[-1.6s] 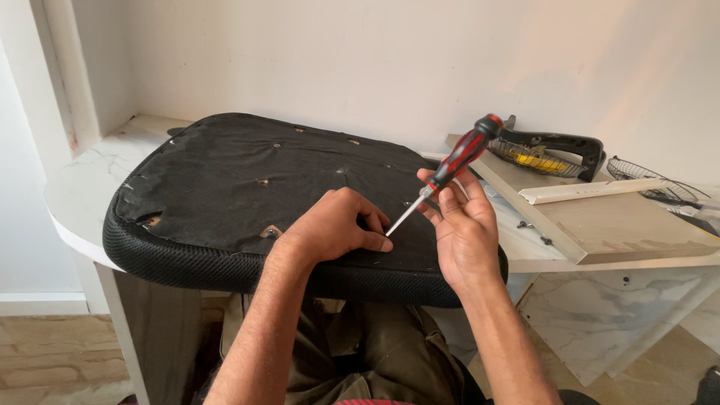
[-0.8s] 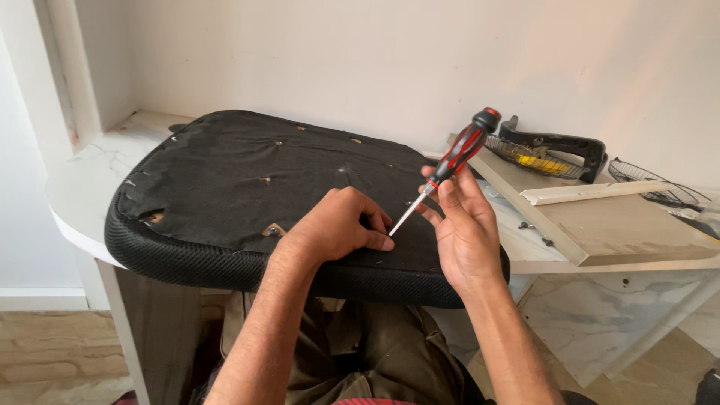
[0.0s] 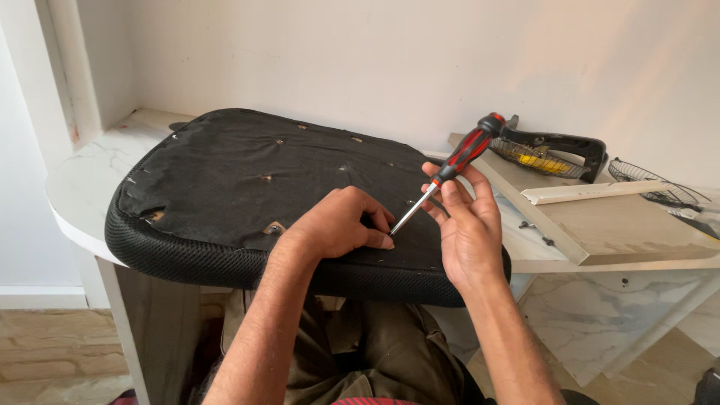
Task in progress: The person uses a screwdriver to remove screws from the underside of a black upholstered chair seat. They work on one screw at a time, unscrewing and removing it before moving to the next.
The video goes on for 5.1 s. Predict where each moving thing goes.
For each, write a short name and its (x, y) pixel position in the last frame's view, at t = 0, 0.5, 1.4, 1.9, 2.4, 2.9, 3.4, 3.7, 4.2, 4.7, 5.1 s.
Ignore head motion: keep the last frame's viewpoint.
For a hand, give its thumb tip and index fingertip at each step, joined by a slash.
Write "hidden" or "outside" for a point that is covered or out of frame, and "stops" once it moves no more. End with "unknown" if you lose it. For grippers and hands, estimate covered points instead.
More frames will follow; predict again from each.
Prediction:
left hand: (388, 246)/(385, 236) (392, 247)/(384, 234) (404, 224)/(398, 203) (391, 177)/(389, 176) (384, 244)/(385, 228) stops

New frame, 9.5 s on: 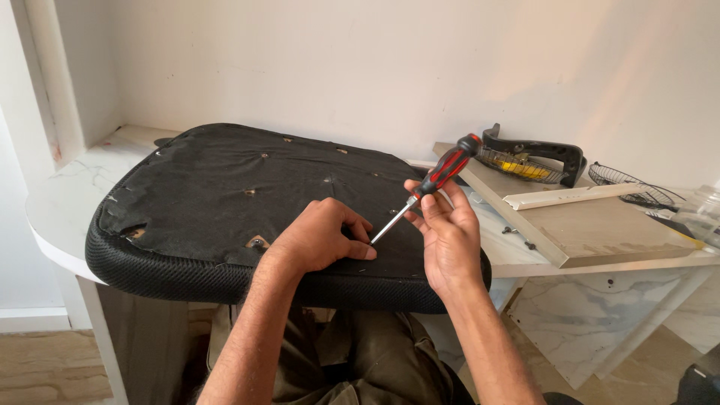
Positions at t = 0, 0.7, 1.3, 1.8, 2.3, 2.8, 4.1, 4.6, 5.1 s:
red and black screwdriver: (431, 183) (433, 183) (432, 186) (432, 185) (439, 184) (437, 174) (435, 162) (425, 160) (427, 163)
right hand: (425, 195)/(428, 176) (425, 194)/(424, 172) (427, 195)/(424, 177) (423, 192)/(419, 171) (434, 191)/(438, 173) (426, 188)/(432, 165) (420, 179)/(432, 159) (408, 178)/(421, 156) (413, 181)/(424, 159)

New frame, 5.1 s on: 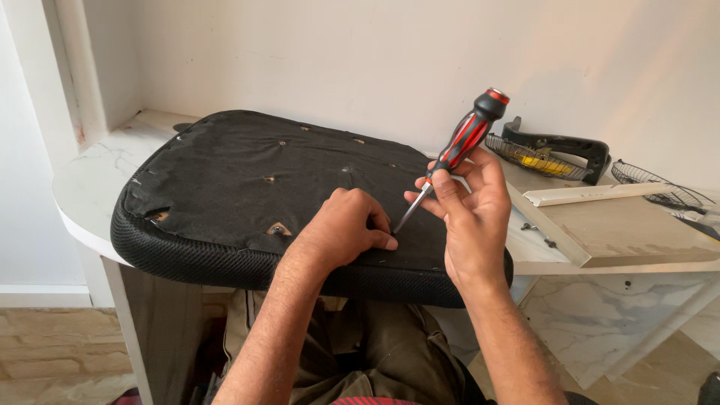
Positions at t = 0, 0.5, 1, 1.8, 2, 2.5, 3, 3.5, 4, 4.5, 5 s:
red and black screwdriver: (453, 154) (454, 154) (451, 152) (445, 153) (439, 150) (440, 149) (437, 154) (445, 156) (438, 151) stops
left hand: (391, 247)/(385, 231) (394, 247)/(381, 232) (390, 246)/(387, 229) (392, 247)/(386, 231) (393, 248)/(385, 232) (393, 246)/(388, 230) (352, 178)/(374, 166) (381, 242)/(383, 228) (388, 250)/(384, 232) stops
right hand: (438, 172)/(450, 150) (436, 172)/(452, 150) (428, 174)/(453, 149) (419, 173)/(428, 143) (423, 170)/(425, 146) (413, 172)/(424, 146) (415, 172)/(426, 154) (425, 172)/(434, 142) (425, 172)/(429, 145) (422, 172)/(422, 148) (438, 173)/(431, 151)

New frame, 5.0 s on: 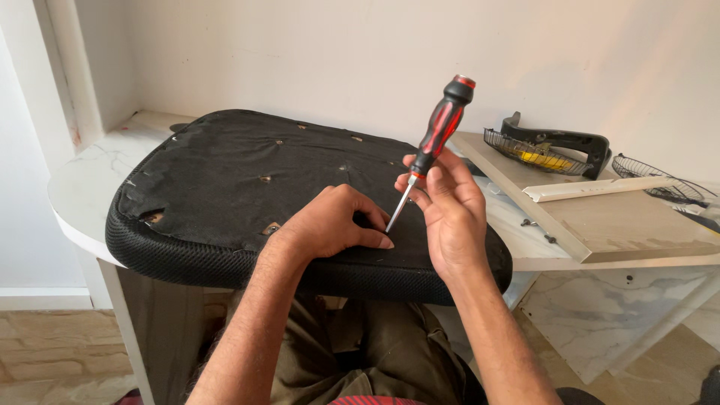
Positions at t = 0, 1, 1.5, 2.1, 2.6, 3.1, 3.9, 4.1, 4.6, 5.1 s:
right hand: (435, 170)/(427, 147) (421, 178)/(430, 154) (430, 174)/(437, 148) (437, 174)/(435, 144) (436, 169)/(435, 148) (422, 174)/(436, 148) (430, 173)/(435, 149) (427, 170)/(431, 141) (435, 171)/(433, 146) (441, 169)/(439, 149)

